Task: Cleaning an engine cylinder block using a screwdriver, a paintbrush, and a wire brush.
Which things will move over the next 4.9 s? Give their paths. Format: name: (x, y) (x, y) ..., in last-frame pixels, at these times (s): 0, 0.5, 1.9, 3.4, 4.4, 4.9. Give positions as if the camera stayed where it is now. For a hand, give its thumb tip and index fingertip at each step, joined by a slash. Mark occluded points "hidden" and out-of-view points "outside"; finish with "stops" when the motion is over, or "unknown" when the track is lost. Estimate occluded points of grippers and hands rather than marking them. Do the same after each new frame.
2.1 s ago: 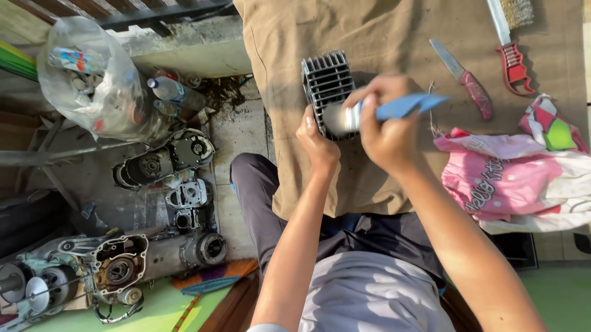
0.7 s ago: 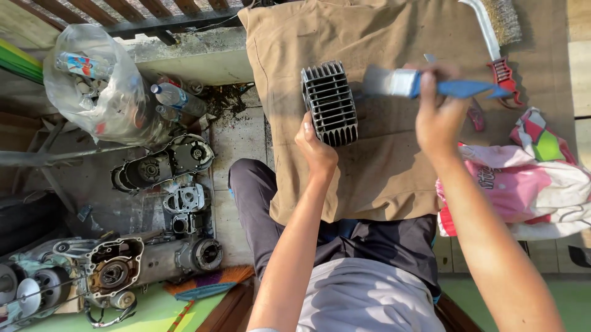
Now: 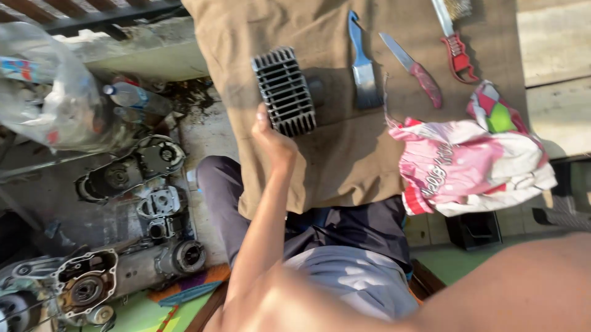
pink and white Hello Kitty cloth: (474, 161) (474, 161) (435, 128) (436, 132) (457, 130) (457, 130)
red-handled wire brush: (452, 35) (452, 35) (452, 35) (452, 35) (430, 64) (420, 76)
left hand: (261, 115)/(279, 99) (256, 115)/(273, 100) (266, 111)/(287, 98) (269, 111)/(278, 93) (279, 65)/(267, 44) (279, 68)/(270, 47)
right hand: (306, 270)/(307, 265) (517, 320)/(504, 311) (323, 81)/(311, 68) (393, 123)/(393, 121) (421, 97)/(420, 92) (408, 119)/(422, 97)

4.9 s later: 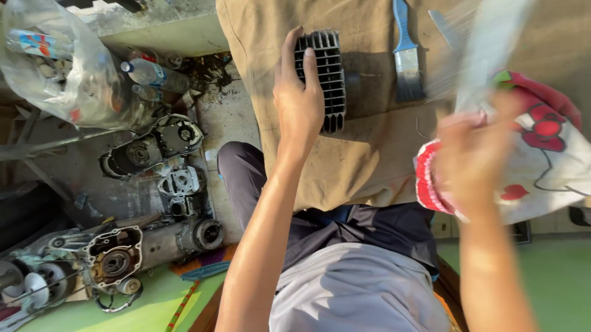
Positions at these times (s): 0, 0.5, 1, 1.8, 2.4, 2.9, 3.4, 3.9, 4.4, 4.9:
red-handled wire brush: (482, 78) (371, 75) (359, 66) (369, 135) (376, 103) (375, 80) (374, 91) (371, 72) (389, 128) (356, 84)
left hand: (308, 55)/(299, 30) (309, 55)/(286, 29) (310, 49)/(286, 26) (310, 52)/(286, 31) (307, 52)/(283, 31) stops
right hand: (451, 121)/(473, 98) (373, 88)/(369, 45) (363, 102)/(370, 67) (370, 181)/(382, 148) (380, 120)/(376, 96) (375, 98)/(377, 110) (372, 111)/(373, 118) (371, 92)/(374, 97) (391, 174)/(402, 135) (362, 134)/(368, 91)

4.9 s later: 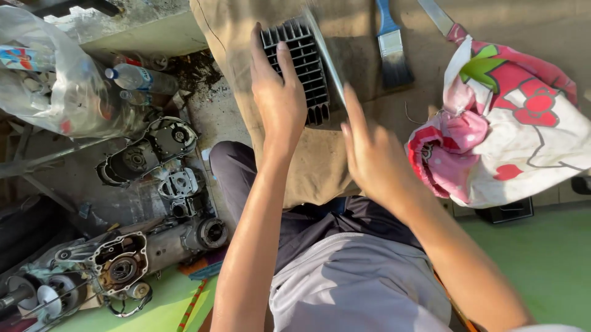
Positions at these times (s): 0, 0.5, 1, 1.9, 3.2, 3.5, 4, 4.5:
red-handled wire brush: (336, 81) (344, 77) (340, 60) (338, 56) (391, 67) (363, 126) (357, 125) (352, 101)
right hand: (347, 132)/(348, 87) (351, 117)/(349, 84) (343, 91)/(342, 58) (338, 85)/(339, 52) (399, 83)/(377, 85) (368, 141)/(368, 156) (352, 149)/(361, 147) (349, 127)/(359, 123)

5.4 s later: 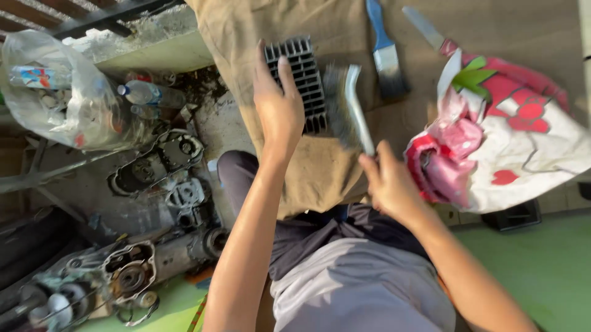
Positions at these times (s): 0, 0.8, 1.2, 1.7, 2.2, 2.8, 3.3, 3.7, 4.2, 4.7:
finned engine cylinder block: (297, 85) (306, 84) (305, 85) (309, 89) (308, 86) (309, 85) (307, 90) stops
red-handled wire brush: (364, 138) (365, 134) (370, 94) (363, 122) (360, 84) (363, 88) (354, 80) (355, 74) (351, 66) (374, 146)
left hand: (284, 63)/(261, 43) (286, 55)/(280, 36) (286, 60)/(285, 39) (297, 66)/(288, 45) (296, 62)/(291, 41) (295, 59)/(293, 40) (293, 63)/(290, 43) (300, 62)/(298, 43) (296, 60)/(293, 41) (311, 51)/(283, 55)
right hand: (362, 161)/(372, 165) (365, 165)/(371, 152) (382, 99)/(366, 116) (360, 141)/(368, 141) (365, 102)/(367, 113) (365, 95)/(361, 92) (354, 93)/(352, 103) (354, 83)/(353, 97) (349, 76)/(351, 91) (374, 160)/(378, 156)

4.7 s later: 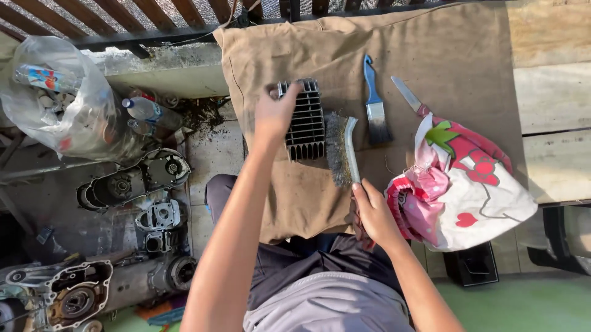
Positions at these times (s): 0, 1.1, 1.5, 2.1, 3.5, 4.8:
finned engine cylinder block: (302, 120) (300, 177) (302, 146) (309, 148) (306, 125) (308, 131)
red-handled wire brush: (354, 175) (350, 194) (362, 154) (347, 136) (350, 167) (363, 115)
left hand: (307, 86)/(282, 87) (298, 151)/(291, 135) (296, 117)/(283, 105) (296, 120)/(297, 114) (306, 77)/(295, 88) (309, 85)/(301, 95)
right hand: (353, 187)/(356, 185) (350, 208)/(351, 221) (367, 168)/(359, 180) (345, 151)/(346, 161) (350, 181)/(352, 186) (364, 129)/(366, 138)

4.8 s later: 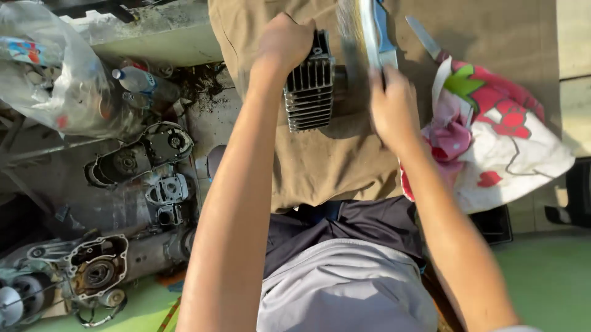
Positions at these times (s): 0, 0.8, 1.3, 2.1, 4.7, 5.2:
finned engine cylinder block: (309, 83) (315, 76) (317, 62) (314, 70) hidden (308, 91)
red-handled wire brush: (372, 55) (357, 67) (361, 30) (401, 74) (372, 128) (396, 127)
left hand: (306, 24)/(299, 39) (311, 12)/(294, 20) outside/(302, 9) (309, 6)/(297, 24) unknown
right hand: (374, 72)/(377, 84) (365, 103)/(371, 76) (364, 54)/(369, 36) (397, 95)/(401, 98) (372, 139)/(372, 138) (392, 145)/(387, 143)

